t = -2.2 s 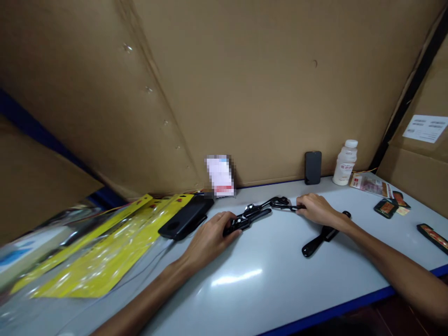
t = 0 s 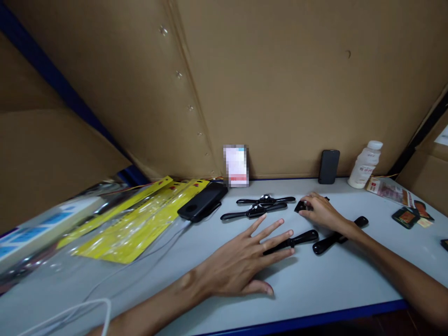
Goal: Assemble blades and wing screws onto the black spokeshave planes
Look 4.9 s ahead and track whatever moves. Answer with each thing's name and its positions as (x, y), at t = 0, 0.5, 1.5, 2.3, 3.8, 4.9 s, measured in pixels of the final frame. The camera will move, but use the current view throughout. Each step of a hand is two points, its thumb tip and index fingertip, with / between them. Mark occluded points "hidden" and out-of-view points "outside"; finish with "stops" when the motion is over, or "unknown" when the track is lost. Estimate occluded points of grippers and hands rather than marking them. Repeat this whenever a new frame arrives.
slotted steel blade: hidden hidden hidden (323, 214) (280, 242) (281, 242)
small black cap iron: (300, 206) (300, 206) (293, 218) stops
left hand: (277, 299)/(299, 253) (277, 299)/(299, 258) (265, 249)/(269, 249) (265, 248)/(269, 250) (263, 243)/(261, 251) (265, 249)/(268, 246)
right hand: (301, 212)/(300, 205) (301, 209)/(303, 213) (305, 200)/(304, 206) (325, 223)/(324, 209) (283, 238)/(281, 239) (299, 205)/(294, 208)

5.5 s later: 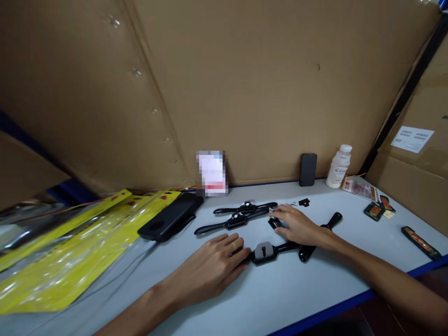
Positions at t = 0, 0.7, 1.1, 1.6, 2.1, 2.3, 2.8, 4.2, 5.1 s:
black spokeshave body: (264, 253) (263, 254) (264, 254) (264, 253) (264, 254) (264, 254) (254, 262) (247, 270) (248, 268)
small black cap iron: (276, 223) (262, 251) (264, 252) (264, 252) (264, 252) (264, 252) (254, 259) (247, 267) (248, 266)
silver wing screw: (272, 210) (272, 210) (272, 210) (271, 218) (249, 231) (249, 231) (249, 231) hidden (227, 245)
left hand: (248, 261)/(250, 256) (247, 260)/(249, 258) (247, 260)/(250, 258) (245, 260)/(249, 259) (240, 244)/(246, 241) (232, 238)/(245, 234) (233, 234)/(246, 226) (225, 241)/(226, 248) (223, 245)/(227, 250)
right hand: (276, 230)/(269, 219) (264, 243)/(262, 246) (267, 228)/(263, 230) (276, 222)/(273, 225) (274, 224)/(272, 229) (279, 241)/(279, 242) (274, 258)/(272, 262) (268, 265)/(265, 264) (269, 258)/(260, 242)

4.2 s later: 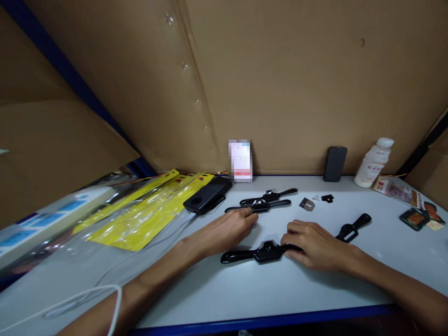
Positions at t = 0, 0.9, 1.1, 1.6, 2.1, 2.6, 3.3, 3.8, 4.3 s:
black spokeshave body: (268, 253) (269, 252) (268, 251) (267, 247) (267, 246) (267, 246) (268, 246) (269, 245) (268, 242)
silver wing screw: hidden (251, 227) (255, 230) (266, 238) (268, 235) hidden hidden hidden hidden
left hand: (249, 223)/(250, 230) (247, 226)/(251, 232) (246, 222)/(248, 231) (261, 234)/(274, 239) (264, 234)/(276, 229) (264, 236)/(275, 236) (265, 237)/(273, 243) (261, 238)/(273, 244) (267, 232)/(272, 236)
right hand: (287, 253)/(284, 251) (288, 246)/(280, 230) (289, 245)/(289, 243) (287, 244)/(288, 240) (287, 244)/(288, 241) (287, 244)/(287, 240) (286, 244)/(287, 242) (286, 244)/(286, 244) (284, 244)/(279, 243)

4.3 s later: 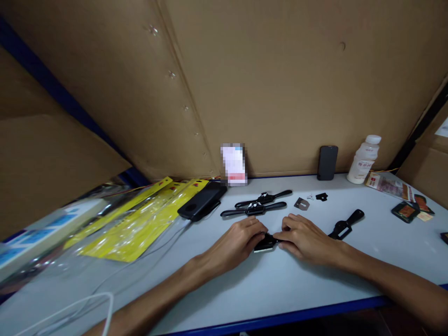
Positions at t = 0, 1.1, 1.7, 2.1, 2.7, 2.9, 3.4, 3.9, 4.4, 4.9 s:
left hand: (262, 233)/(267, 238) (262, 237)/(271, 240) (263, 239)/(269, 245) (265, 242)/(268, 247) (259, 238)/(272, 243) (261, 239)/(269, 243) (266, 245)/(265, 241) (264, 243)/(265, 238) (260, 234)/(259, 237) (257, 238)/(252, 249)

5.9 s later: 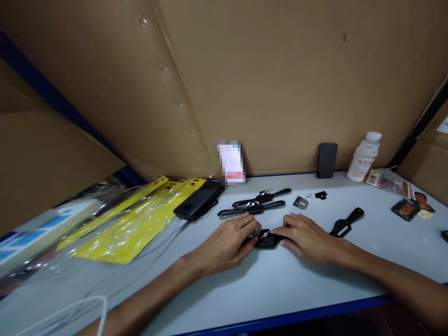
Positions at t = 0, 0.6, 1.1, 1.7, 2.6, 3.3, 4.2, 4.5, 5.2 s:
left hand: (255, 235)/(261, 235) (253, 234)/(259, 238) (253, 235)/(262, 237) (255, 234)/(262, 237) (252, 234)/(252, 242) (257, 233)/(262, 231) (250, 233)/(263, 242) (250, 231)/(268, 235) (252, 232)/(255, 240)

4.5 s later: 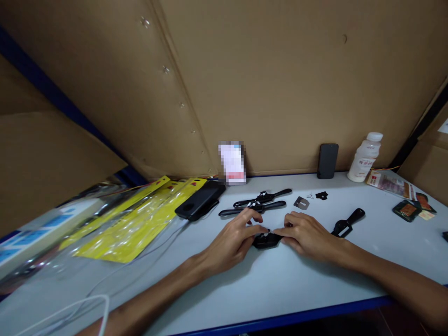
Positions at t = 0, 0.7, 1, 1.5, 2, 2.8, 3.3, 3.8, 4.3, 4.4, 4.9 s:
left hand: (250, 231)/(268, 235) (252, 232)/(256, 240) (254, 230)/(261, 232) (255, 236)/(271, 232) (251, 230)/(268, 226) (251, 229)/(256, 239) (251, 231)/(255, 240) (252, 229)/(257, 237) (265, 236)/(264, 233) (263, 236)/(266, 234) (247, 228)/(261, 232)

